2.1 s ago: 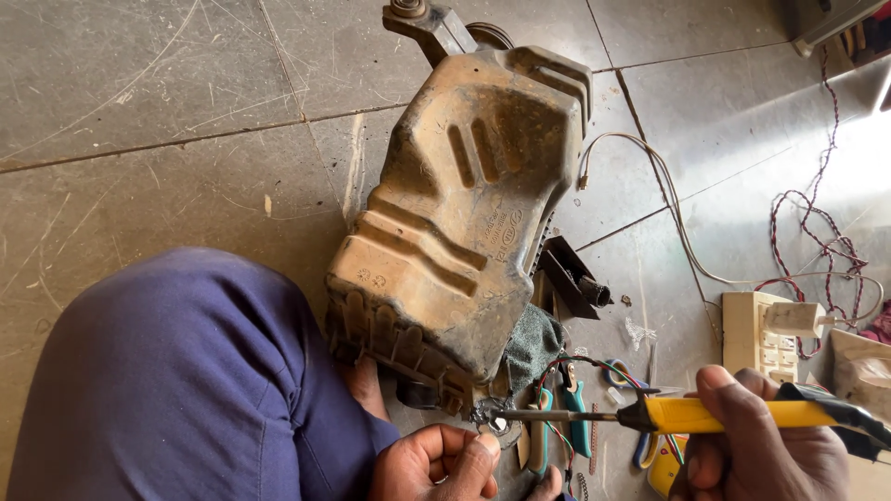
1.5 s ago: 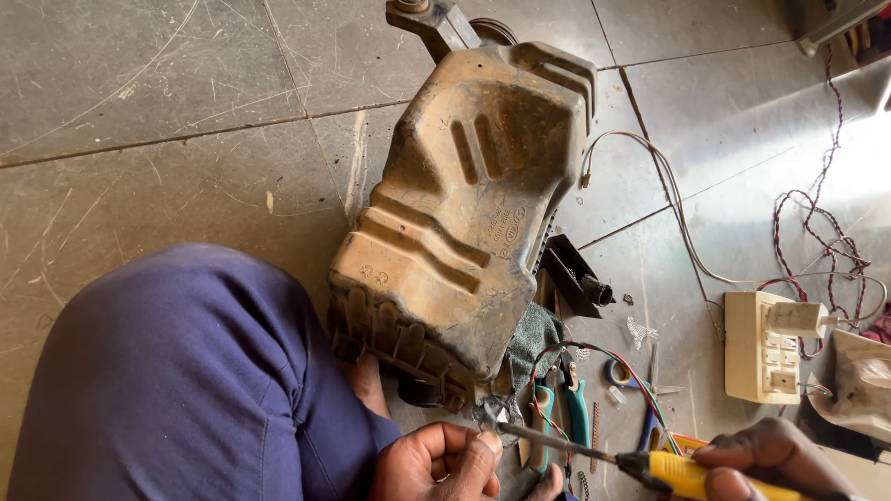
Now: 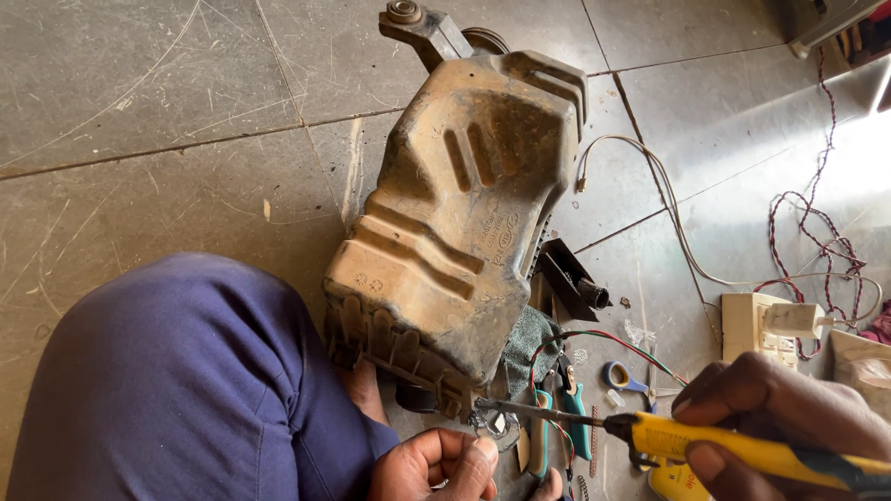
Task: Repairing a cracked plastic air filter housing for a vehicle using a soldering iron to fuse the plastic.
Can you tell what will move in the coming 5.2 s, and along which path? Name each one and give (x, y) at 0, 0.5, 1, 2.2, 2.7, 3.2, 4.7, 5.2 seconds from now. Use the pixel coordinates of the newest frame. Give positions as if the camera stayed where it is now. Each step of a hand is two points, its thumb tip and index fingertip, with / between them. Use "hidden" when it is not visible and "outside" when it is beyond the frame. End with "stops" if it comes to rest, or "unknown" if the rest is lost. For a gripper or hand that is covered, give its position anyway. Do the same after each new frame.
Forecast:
yellow soldering iron: (675, 437) (739, 339) (638, 318) stops
dark green cloth: (528, 348) (528, 348) (528, 348) (528, 348) (528, 348) (518, 369) (497, 411) (506, 394)
right hand: (696, 430)/(707, 415) (752, 337)/(748, 326) (592, 341)/(587, 344) (529, 384)/(530, 371) (508, 350)/(540, 309) (522, 306)/(529, 295) (496, 475)/(477, 434) (503, 458)/(490, 417)

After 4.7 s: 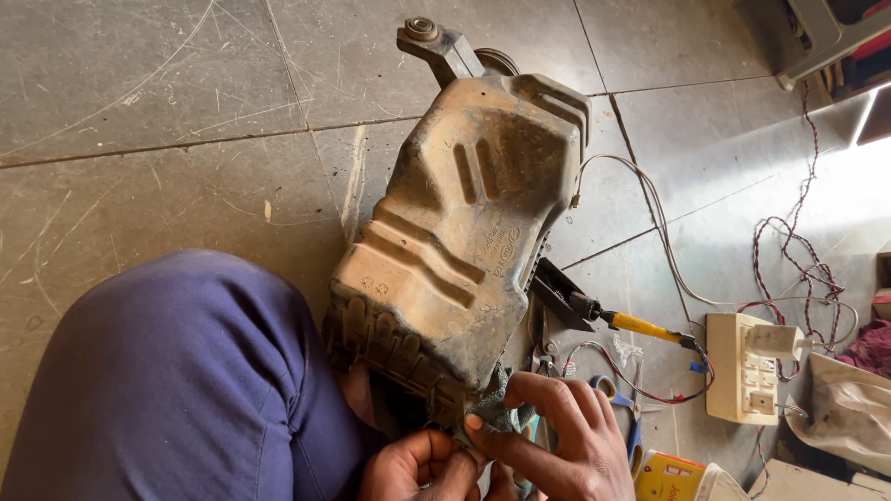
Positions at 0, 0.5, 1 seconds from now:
dusty plastic air filter housing: (457, 237) (460, 240) (486, 221)
dark green cloth: (494, 411) (503, 394) (541, 393)
left hand: (475, 456)/(476, 466) (466, 444)/(469, 453) (485, 460)/(482, 430)
right hand: (493, 473)/(476, 433) (500, 457)/(488, 416) (604, 436)/(599, 408)

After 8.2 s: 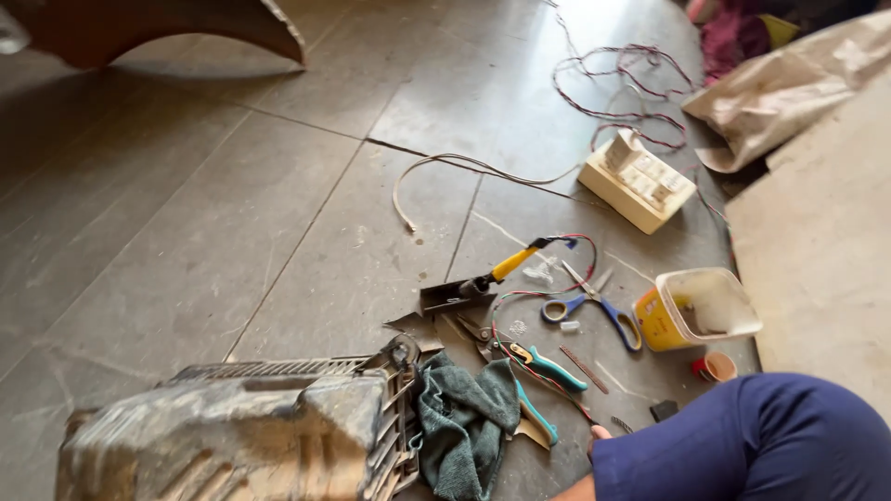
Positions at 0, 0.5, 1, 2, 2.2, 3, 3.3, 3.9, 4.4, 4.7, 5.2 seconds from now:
dusty plastic air filter housing: (244, 434) (244, 434) (244, 434) (244, 434) (244, 434) (244, 434) (244, 434) (244, 434) (244, 434) (244, 434) outside
teal-handled metal snips: (517, 367) (517, 367) (517, 367) (517, 367) (517, 367) (517, 367) (517, 367) (517, 367) (517, 367) (517, 367) (498, 411)
black rubber grommet: hidden hidden outside outside outside outside outside outside (502, 484) (440, 413) (440, 397)

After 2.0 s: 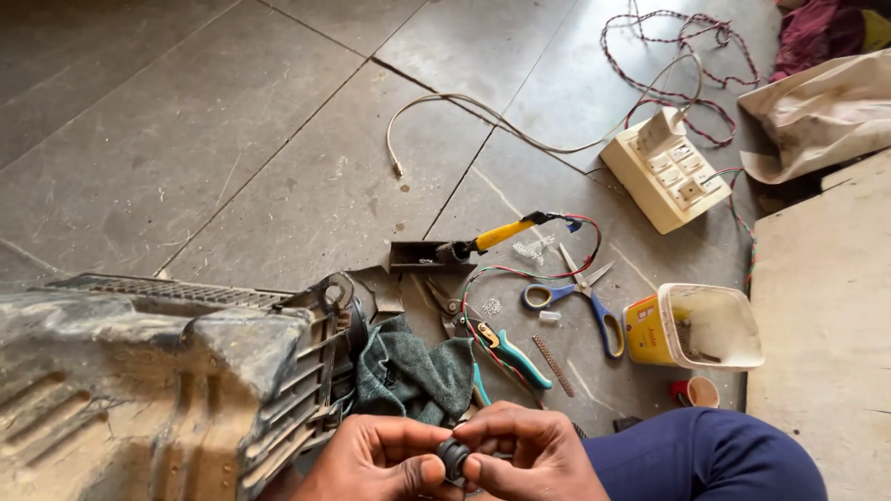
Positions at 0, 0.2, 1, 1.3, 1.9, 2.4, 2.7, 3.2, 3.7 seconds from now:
dusty plastic air filter housing: (146, 390) (146, 390) (146, 390) (146, 390) (146, 390) (146, 390) (146, 390) (122, 396) (193, 310)
black rubber grommet: (454, 461) (455, 466) (461, 492) (475, 485) (487, 486) (485, 404) (429, 340) (430, 326) (430, 326)
left hand: (432, 465)/(455, 448) (436, 473)/(448, 450) outside/(436, 488) (447, 496)/(441, 484) (469, 468)/(463, 471) (469, 472)/(447, 462) (458, 461)/(452, 458) (311, 409)/(199, 296) (240, 433)/(250, 299)
right hand: (475, 465)/(462, 435) (471, 475)/(461, 439) (487, 490)/(483, 476) (499, 499)/(491, 485) (519, 493)/(514, 487) (494, 416)/(493, 401) (435, 347)/(432, 331) (500, 351)/(495, 328) (501, 356)/(502, 343)

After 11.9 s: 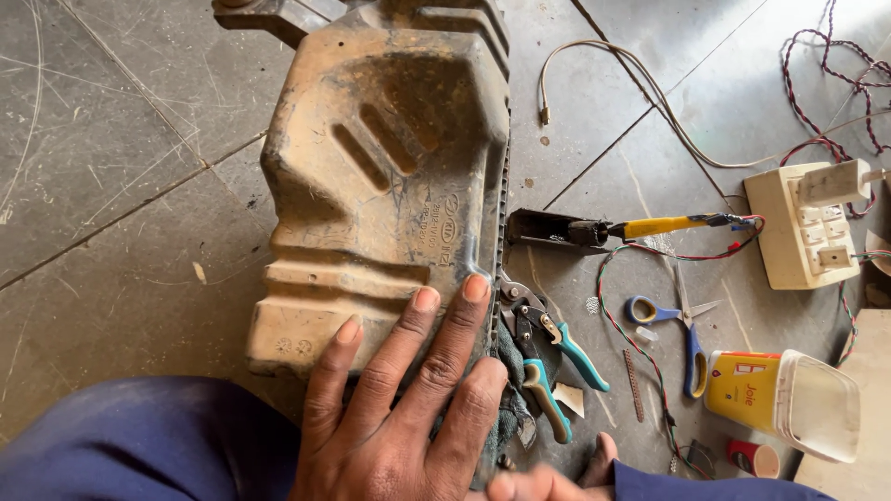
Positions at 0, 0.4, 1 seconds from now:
left hand: (496, 417)/(486, 363) (507, 437)/(477, 387) (484, 419)/(447, 448)

